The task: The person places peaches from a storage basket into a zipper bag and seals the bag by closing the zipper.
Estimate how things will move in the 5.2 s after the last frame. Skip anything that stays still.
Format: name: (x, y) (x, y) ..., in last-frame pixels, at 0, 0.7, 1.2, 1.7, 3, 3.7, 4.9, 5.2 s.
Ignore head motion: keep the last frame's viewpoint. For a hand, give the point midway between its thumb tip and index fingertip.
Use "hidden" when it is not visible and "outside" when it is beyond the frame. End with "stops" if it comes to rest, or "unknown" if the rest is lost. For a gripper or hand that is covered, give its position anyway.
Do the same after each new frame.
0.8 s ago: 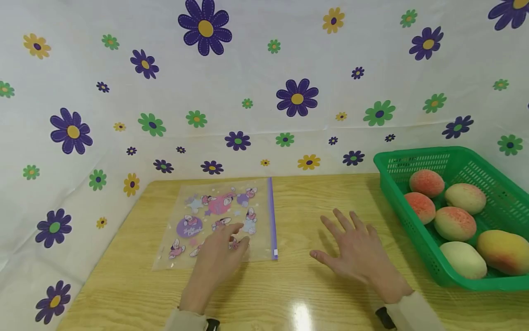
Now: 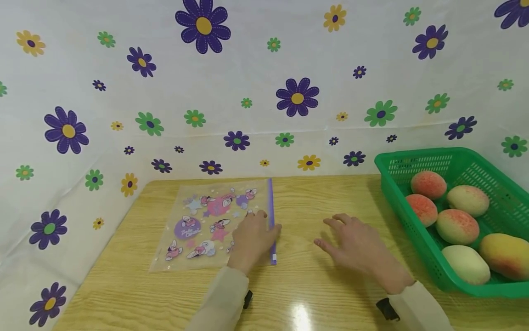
clear zipper bag with purple zip and cartoon prints: (217, 225) (222, 227) (243, 229) (256, 236) (274, 234) (267, 232) (263, 236) (261, 236)
left hand: (264, 218) (262, 222) (280, 230) (291, 231) (265, 204) (271, 205) stops
right hand: (309, 227) (307, 219) (299, 217) (297, 214) (316, 212) (316, 210) (362, 185) (376, 184)

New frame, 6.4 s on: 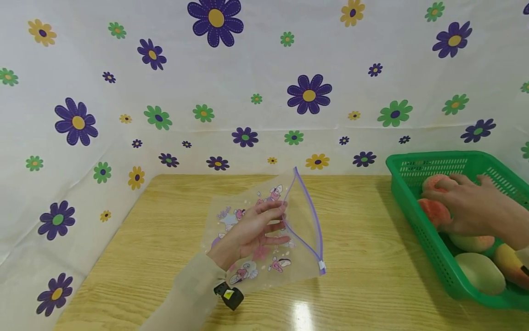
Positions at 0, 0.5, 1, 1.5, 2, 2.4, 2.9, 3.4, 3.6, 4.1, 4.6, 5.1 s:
red-blushed peach: (434, 212) (433, 214) (433, 213) (434, 209) (444, 193) (449, 186) (437, 183) (422, 180) (416, 181) (389, 189) (366, 197) (335, 210)
left hand: (276, 205) (275, 205) (276, 205) (275, 205) (275, 205) (274, 204) (272, 202) (277, 202) (280, 201) (283, 202) stops
right hand: (411, 209) (408, 213) (407, 210) (413, 206) (427, 194) (434, 185) (424, 184) (411, 183) (405, 185) (375, 190) (344, 201) (316, 211)

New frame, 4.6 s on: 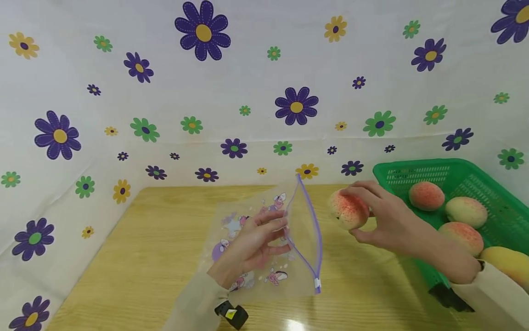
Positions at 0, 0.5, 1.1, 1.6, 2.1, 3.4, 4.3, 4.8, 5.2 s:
clear zipper bag with purple zip and cartoon prints: (264, 244) (264, 244) (264, 243) (268, 237) (270, 248) (274, 240) (277, 238) stops
red-blushed peach: (349, 209) (322, 221) (308, 231) (317, 246) (303, 241) hidden hidden hidden hidden
left hand: (276, 214) (277, 212) (275, 212) (275, 211) (274, 215) (265, 202) stops
right hand: (333, 210) (306, 221) (296, 231) (303, 244) (290, 237) (294, 213) (339, 189) (363, 186) (376, 184)

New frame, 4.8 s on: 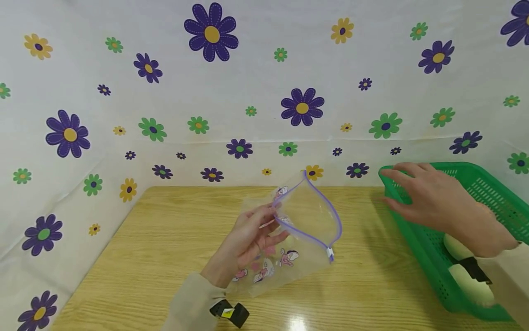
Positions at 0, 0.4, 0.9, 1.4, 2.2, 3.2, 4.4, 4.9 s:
pale yellow peach with pink blush: (458, 247) (458, 247) (458, 247) (458, 247) (458, 247) (460, 243) (451, 206) (440, 205)
right hand: (368, 187) (382, 186) (405, 196) (419, 214) (433, 239) (441, 242) (432, 207) (422, 208)

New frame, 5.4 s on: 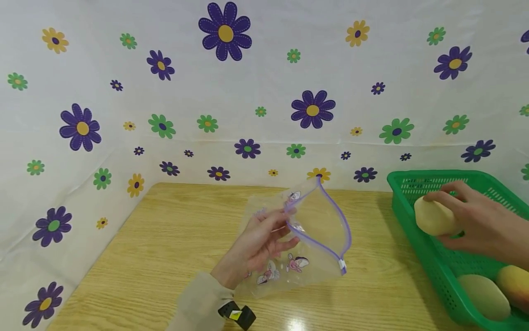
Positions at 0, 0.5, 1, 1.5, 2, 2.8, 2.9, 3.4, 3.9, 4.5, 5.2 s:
pale yellow peach with pink blush: (436, 215) (405, 224) (372, 234) (339, 237) (323, 247) (320, 246) (316, 243) (313, 232) (307, 227) (315, 234) (315, 235)
left hand: (281, 209) (287, 212) (288, 213) (287, 213) (283, 214) (283, 212) (283, 210) (279, 201) (276, 191) (283, 204) (281, 203)
right hand: (411, 219) (384, 227) (351, 235) (323, 238) (307, 245) (308, 244) (309, 241) (307, 229) (305, 218) (313, 229) (322, 225)

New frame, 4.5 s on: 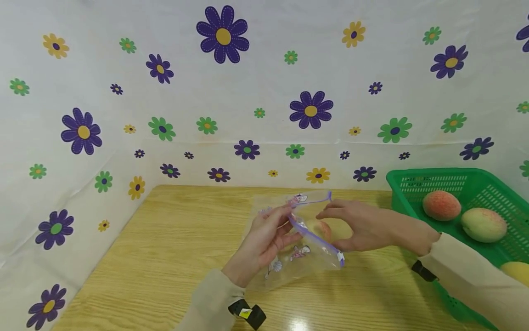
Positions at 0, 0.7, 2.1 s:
right hand: (312, 228) (321, 224) (386, 212)

